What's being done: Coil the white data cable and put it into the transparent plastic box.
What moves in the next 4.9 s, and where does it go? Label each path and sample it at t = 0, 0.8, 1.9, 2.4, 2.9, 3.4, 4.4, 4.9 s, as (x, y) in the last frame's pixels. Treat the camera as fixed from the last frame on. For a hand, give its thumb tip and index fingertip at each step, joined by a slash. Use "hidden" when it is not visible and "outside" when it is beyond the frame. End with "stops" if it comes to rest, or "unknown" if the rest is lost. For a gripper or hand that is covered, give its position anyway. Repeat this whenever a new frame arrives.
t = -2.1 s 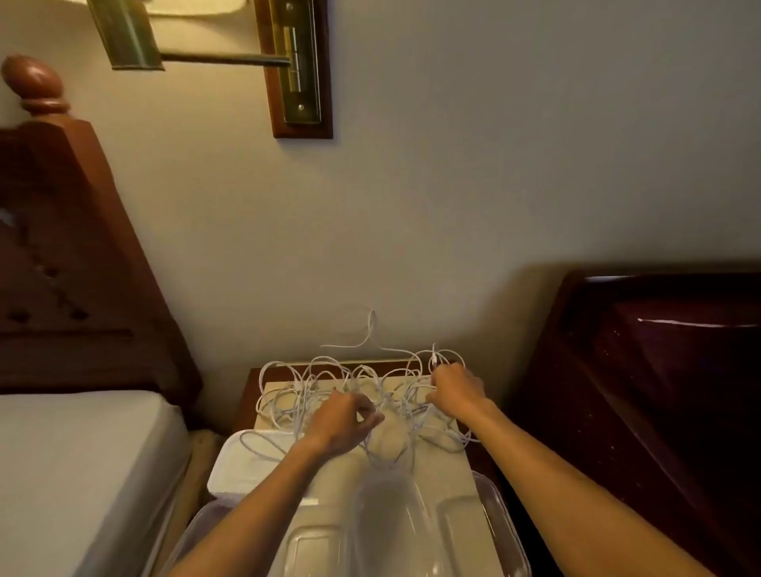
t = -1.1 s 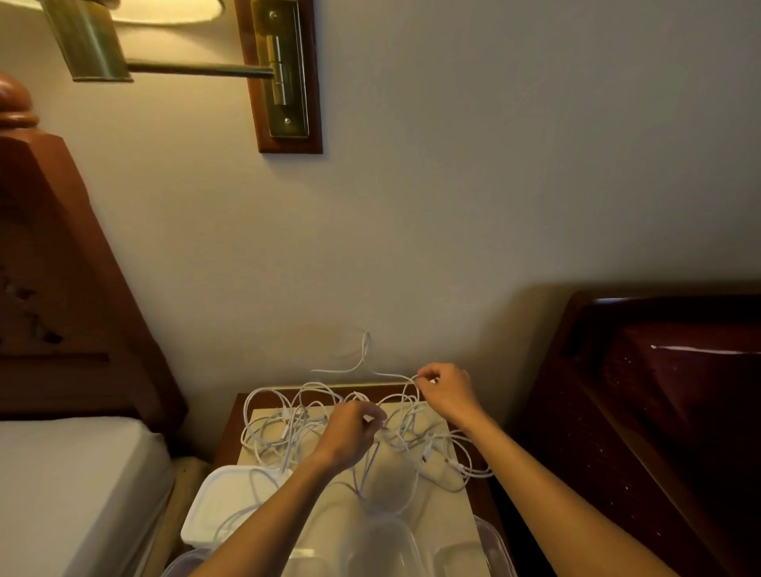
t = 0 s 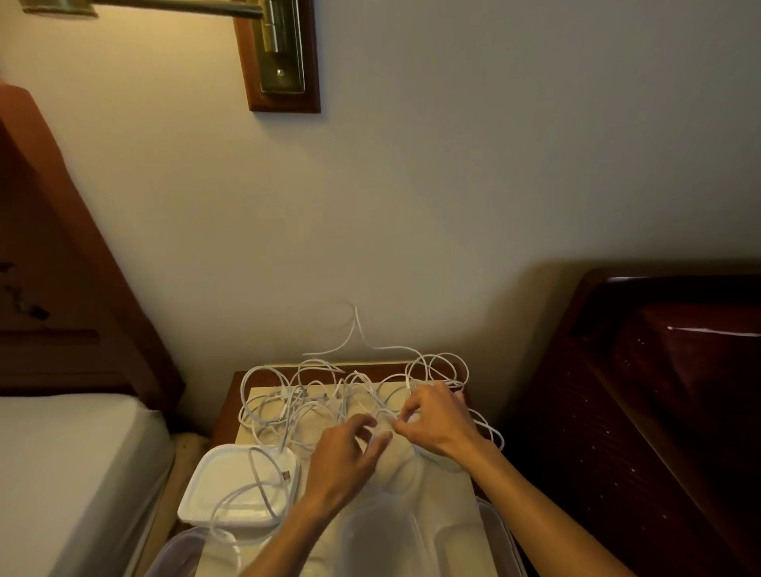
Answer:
white data cable: (402, 422) (374, 277) (322, 210) (354, 131) (325, 235) (419, 311) (446, 185) (416, 180)
left hand: (393, 432)/(385, 425) (347, 338)/(312, 275) (203, 223)/(197, 156) (288, 87)/(310, 98) (231, 271)/(249, 279) (377, 303)/(362, 331) (438, 146)/(434, 195) (375, 95)/(379, 149)
right hand: (389, 415)/(400, 424) (404, 233)/(395, 257) (391, 188)/(394, 200) (397, 314)/(385, 333) (493, 233)/(461, 240) (499, 170)/(468, 198) (471, 158)/(423, 201) (462, 186)/(439, 216)

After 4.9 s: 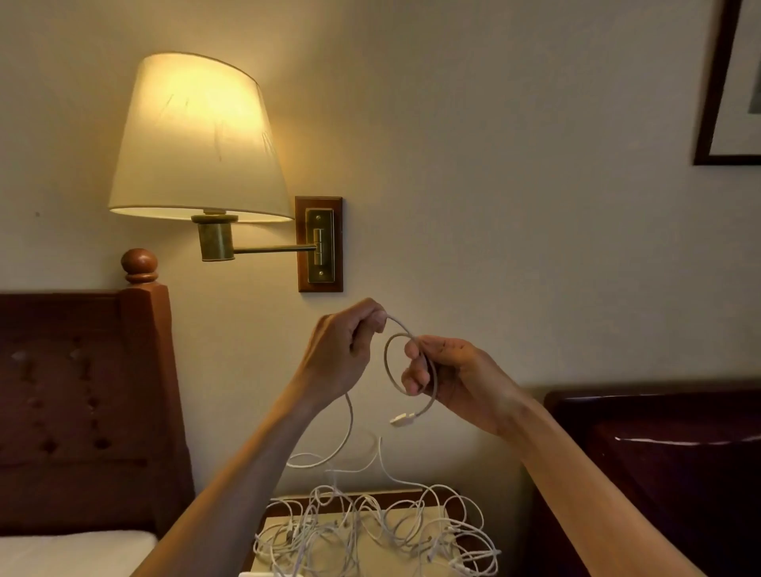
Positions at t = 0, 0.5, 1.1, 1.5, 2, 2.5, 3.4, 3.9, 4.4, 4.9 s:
white data cable: (398, 345) (435, 330) (433, 357) (421, 378) (425, 345) (432, 327) (404, 338) (417, 326) (403, 372) (395, 375)
left hand: (380, 312)/(382, 332) (362, 365)/(359, 395) (422, 391)/(404, 410) (402, 345)/(402, 355) (362, 353)/(366, 376) (410, 381)/(384, 403) (382, 302)/(365, 326) (333, 366)/(328, 391) (399, 360)/(393, 369) (349, 342)/(339, 364)
right hand: (419, 347)/(408, 361) (467, 316)/(472, 325) (425, 322)/(410, 342) (414, 345)/(396, 374) (447, 312)/(452, 328) (434, 290)/(421, 308) (425, 306)/(423, 327) (440, 284)/(440, 302) (383, 337)/(380, 368) (408, 337)/(400, 359)

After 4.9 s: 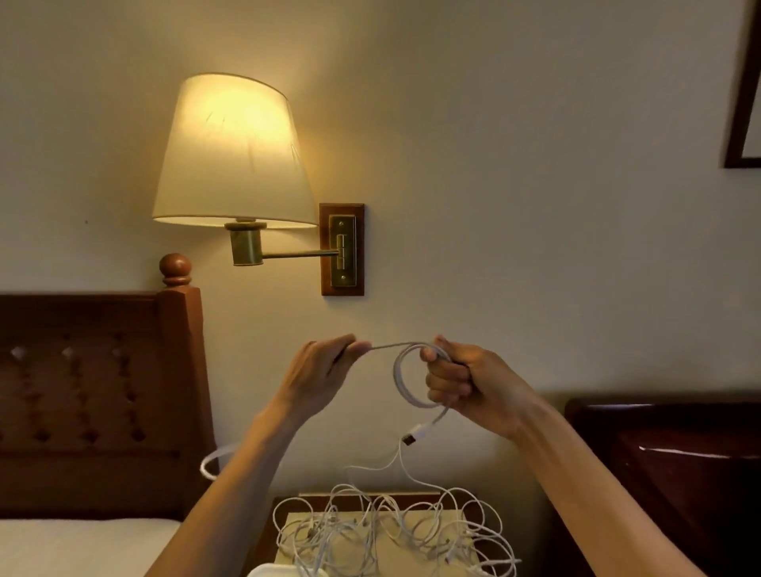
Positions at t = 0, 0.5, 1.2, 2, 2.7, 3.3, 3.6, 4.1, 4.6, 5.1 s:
white data cable: (416, 375) (421, 372) (428, 383) (401, 393) (415, 381) (401, 389) (397, 386) (394, 382) (398, 383) (416, 374)
left hand: (373, 343)/(362, 363) (406, 434)/(370, 455) (336, 358)/(325, 373) (392, 357)/(383, 370) (359, 373)/(377, 387) (379, 366)/(397, 391) (404, 378)/(408, 383) (390, 374)/(400, 381) (402, 379)/(408, 384) (399, 425)/(396, 448)
right hand: (429, 339)/(422, 360) (422, 336)/(404, 354) (447, 349)/(440, 367) (408, 369)/(400, 396) (431, 353)/(429, 367) (417, 361)/(414, 374) (415, 354)/(401, 377) (412, 350)/(401, 374) (416, 352)/(405, 375) (432, 342)/(421, 359)

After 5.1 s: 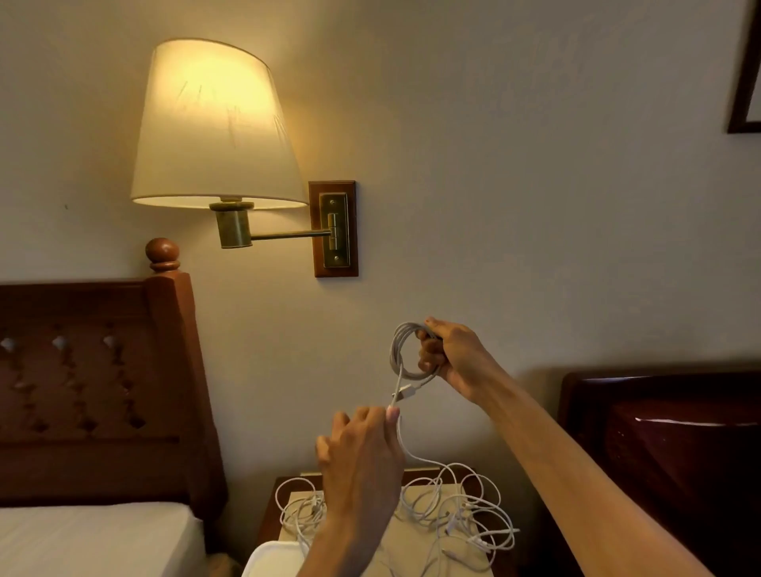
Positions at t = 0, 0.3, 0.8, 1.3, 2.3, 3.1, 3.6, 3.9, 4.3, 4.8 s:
white data cable: (411, 353) (402, 366) (390, 366) (384, 355) (388, 357) (386, 354) (387, 359) (393, 380) (415, 457) outside
left hand: (394, 405)/(393, 427) (362, 356)/(379, 375) (382, 336)/(392, 369) (367, 328)/(372, 360) (364, 328)/(362, 364) (358, 326)/(358, 356) (356, 338)/(366, 373) (369, 369)/(385, 374) (398, 437)/(397, 426) outside
right hand: (427, 320)/(416, 338) (408, 330)/(407, 358) (398, 326)/(393, 353) (410, 357)/(403, 354) (400, 353)/(405, 332) (399, 384)/(406, 343) (392, 379)/(394, 360) (411, 373)/(403, 386) (429, 434)/(423, 419) outside

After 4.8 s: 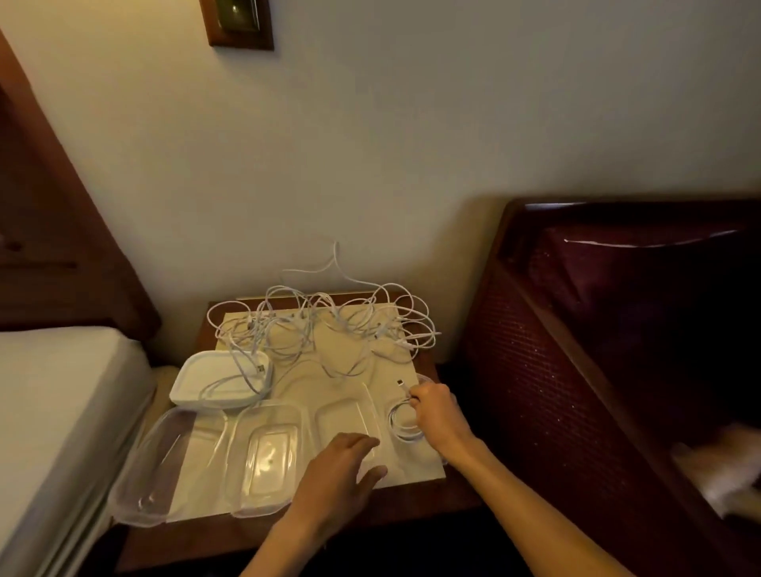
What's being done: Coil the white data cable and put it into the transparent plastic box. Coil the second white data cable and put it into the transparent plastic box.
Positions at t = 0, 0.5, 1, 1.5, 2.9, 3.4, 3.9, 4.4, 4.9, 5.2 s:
white data cable: (407, 420) (403, 420) (399, 420) (401, 396) (401, 396) (401, 396) hidden hidden hidden hidden
white data cable: hidden hidden hidden (390, 322) (318, 159) (311, 171) (309, 210) (349, 176) (359, 150) (354, 141)
left hand: (389, 463)/(382, 433) (362, 470)/(378, 450) (369, 468)/(375, 449) (355, 350)/(360, 340) (309, 164)/(309, 103) (286, 135)/(294, 139) (261, 246)/(265, 246) (329, 142)/(334, 152) (332, 134)/(335, 145) (360, 118)/(350, 131)
right hand: (409, 398)/(408, 409) (415, 403)/(405, 400) (415, 398)/(409, 392) (389, 314)/(390, 315) (334, 181)/(323, 191) (350, 262)/(347, 261) (368, 161)/(349, 174) (378, 115)/(359, 155) (377, 102)/(355, 128) (349, 100)/(324, 138)

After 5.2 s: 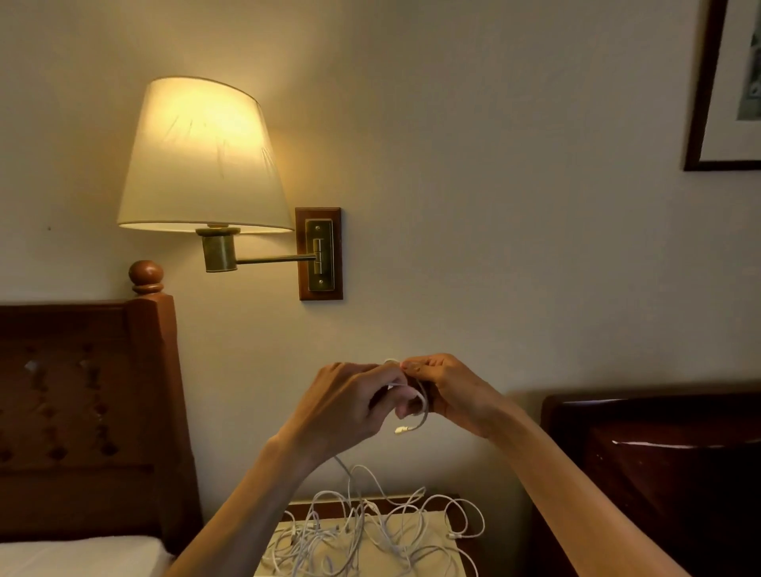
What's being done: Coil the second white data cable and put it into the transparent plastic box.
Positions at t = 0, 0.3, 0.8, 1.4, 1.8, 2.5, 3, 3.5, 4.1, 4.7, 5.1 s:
white data cable: (408, 395) (401, 394) (444, 336) (406, 358) (432, 320) (407, 350) (442, 303) (409, 340) (407, 350) (397, 353) (385, 378)
left hand: (414, 388)/(406, 390) (406, 348)/(386, 356) (354, 396)/(347, 428) (398, 326)/(386, 340) (366, 354)/(368, 380) (405, 317)/(389, 336) (361, 350)/(361, 373) (431, 351)/(415, 357) (347, 331)/(335, 353) (399, 383)/(373, 410) (378, 345)/(366, 360)
right hand: (403, 363)/(385, 388) (410, 359)/(396, 380) (452, 295)/(450, 310) (402, 324)/(394, 358) (445, 283)/(459, 293) (406, 316)/(398, 348) (459, 266)/(465, 278) (394, 303)/(390, 339) (416, 309)/(422, 327) (394, 320)/(383, 347) (391, 336)/(380, 369)

